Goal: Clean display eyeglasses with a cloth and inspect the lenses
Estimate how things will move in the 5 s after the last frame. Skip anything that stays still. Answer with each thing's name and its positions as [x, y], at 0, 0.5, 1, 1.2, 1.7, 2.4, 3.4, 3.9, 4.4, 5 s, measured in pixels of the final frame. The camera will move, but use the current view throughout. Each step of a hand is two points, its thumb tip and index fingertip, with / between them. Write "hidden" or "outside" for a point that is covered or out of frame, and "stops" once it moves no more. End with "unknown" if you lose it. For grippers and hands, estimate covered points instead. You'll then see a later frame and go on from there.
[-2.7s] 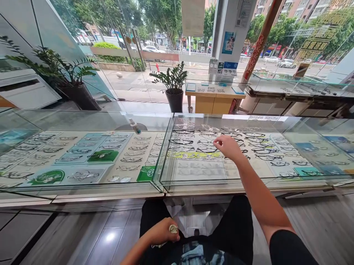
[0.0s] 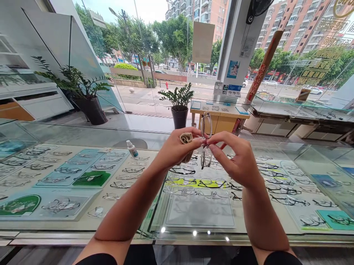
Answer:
clear-framed eyeglasses: [206, 141] [210, 139] [209, 140] [213, 140] [214, 142] [224, 129] [246, 122] [240, 123] [237, 125] [233, 128]
beige cleaning cloth: [186, 140] [185, 141] [187, 141] [185, 138] [180, 133] hidden [161, 155] [163, 160] [157, 160] [157, 160]
left hand: [208, 141]/[203, 140] [208, 138]/[205, 138] [201, 138]/[204, 136] [195, 134]/[198, 132] [185, 127]/[189, 123] [211, 150]/[217, 145] [166, 149]/[160, 144] [165, 155]/[161, 151] [155, 149]/[155, 145] [142, 148]/[131, 143]
right hand: [210, 146]/[206, 146] [208, 141]/[207, 141] [208, 141]/[212, 145] [213, 141]/[216, 144] [212, 143]/[216, 148] [226, 130]/[228, 133] [245, 128]/[249, 127] [240, 131]/[245, 130] [237, 132]/[242, 130] [231, 134]/[236, 134]

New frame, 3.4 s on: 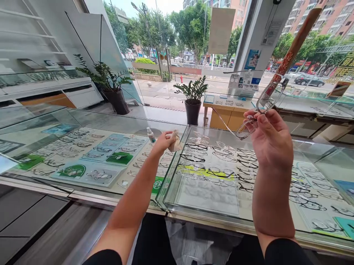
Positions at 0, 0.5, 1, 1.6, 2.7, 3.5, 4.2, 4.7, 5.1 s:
clear-framed eyeglasses: [257, 112] [252, 112] [248, 114] [244, 117] [207, 146] [211, 143] [215, 143] stops
small white spray bottle: [151, 136] [151, 136] [151, 136] [151, 135] [191, 144] [200, 148] [146, 134] stops
left hand: [179, 137]/[174, 133] [178, 143]/[174, 140] [169, 137]/[169, 133] [158, 135]/[148, 130] [196, 136]/[194, 150] [207, 149]/[197, 157] [152, 137]/[148, 132] [153, 130]/[143, 124] [176, 152]/[171, 147]
right hand: [255, 118]/[260, 117] [250, 120]/[256, 120] [247, 121]/[252, 119] [241, 122]/[246, 123] [208, 147]/[211, 149] [213, 143]/[215, 146] [216, 143]/[219, 145] stops

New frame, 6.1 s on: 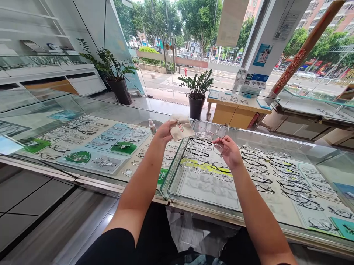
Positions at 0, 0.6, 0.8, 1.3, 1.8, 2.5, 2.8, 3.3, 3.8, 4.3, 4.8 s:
beige cleaning cloth: [181, 128] [204, 143] [205, 145] [211, 145] [208, 142] [209, 143] [210, 144] [210, 142] [210, 142] [209, 143] [211, 152]
left hand: [178, 120]/[178, 117] [205, 136]/[204, 132] [207, 139]/[206, 134] [210, 144]/[208, 130] [210, 140]/[209, 132] [208, 137]/[207, 134] [210, 141]/[208, 134] [208, 136]/[208, 134] [206, 135]/[206, 134] [204, 134]/[204, 135] [211, 149]/[211, 149]
right hand: [222, 139]/[224, 142] [227, 141]/[226, 143] [221, 144]/[221, 144] [229, 137]/[230, 140] [226, 138]/[227, 141] [223, 140]/[225, 142] [223, 140]/[224, 142] [223, 139]/[225, 141] [223, 138]/[226, 141] [225, 138]/[227, 141] [222, 140]/[223, 143]

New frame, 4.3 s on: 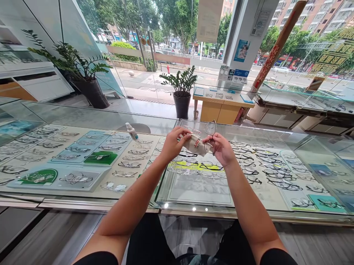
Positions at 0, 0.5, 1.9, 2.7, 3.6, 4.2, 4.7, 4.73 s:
clear-framed eyeglasses: [209, 138] [206, 140] [198, 141] [199, 144] [205, 126] [207, 117] [207, 120] [207, 120]
beige cleaning cloth: [196, 144] [199, 153] [194, 139] [194, 137] [196, 113] [199, 109] stops
left hand: [191, 134]/[191, 135] [199, 149]/[199, 149] [192, 134]/[187, 138] [196, 138]/[189, 135] [205, 116]/[201, 115] [206, 115]/[207, 111] [210, 117]/[205, 116] [210, 118]/[206, 115]
right hand: [212, 136]/[214, 140] [209, 139]/[211, 142] [199, 143]/[202, 146] [198, 144]/[200, 147] [203, 127]/[200, 127] [208, 121]/[211, 124] [206, 121]/[209, 126] [206, 122]/[209, 126]

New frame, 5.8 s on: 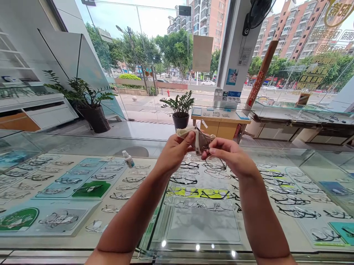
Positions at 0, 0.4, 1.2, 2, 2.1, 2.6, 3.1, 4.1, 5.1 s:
clear-framed eyeglasses: [210, 150] [213, 135] [211, 134] [219, 134] [219, 134] [213, 134] stops
beige cleaning cloth: [196, 139] [199, 142] [202, 146] [209, 147] [209, 147] [203, 141] [205, 149] [202, 147] [208, 150]
left hand: [197, 132]/[203, 136] [203, 138]/[210, 139] [210, 141]/[196, 145] [214, 141]/[213, 148] [214, 141]/[215, 153] [213, 145]/[214, 139] [218, 161]/[213, 150] [216, 147]/[213, 143] [222, 167]/[216, 153]
right hand: [207, 151]/[210, 153] [215, 136]/[216, 137] [211, 138]/[212, 138] [217, 141]/[218, 139] [217, 141]/[219, 139] [212, 139]/[213, 139] [214, 138]/[213, 140] [213, 139]/[212, 140] [217, 138]/[217, 139]

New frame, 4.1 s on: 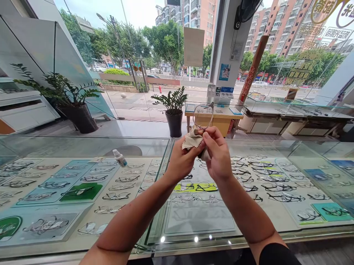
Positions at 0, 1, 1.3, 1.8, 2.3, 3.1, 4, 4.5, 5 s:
clear-framed eyeglasses: [203, 129] [205, 129] [205, 129] [203, 130] [219, 129] [213, 130] [203, 145] [195, 126] [196, 125]
beige cleaning cloth: [194, 141] [200, 144] [200, 143] [194, 144] [192, 136] [169, 135] [176, 145] [155, 137] [156, 137]
left hand: [208, 141]/[205, 137] [213, 160]/[208, 147] [217, 158]/[209, 144] [203, 139]/[205, 142] [193, 128]/[197, 136] [184, 138]/[179, 135] [202, 156]/[196, 128] [188, 138]/[166, 113] [188, 135]/[167, 114]
right hand: [204, 133]/[204, 135] [208, 132]/[208, 133] [208, 131]/[208, 134] [204, 136]/[205, 138] [225, 125]/[223, 128] [218, 126]/[217, 133] [212, 146]/[212, 153] [213, 148]/[224, 120] [214, 140]/[227, 117]

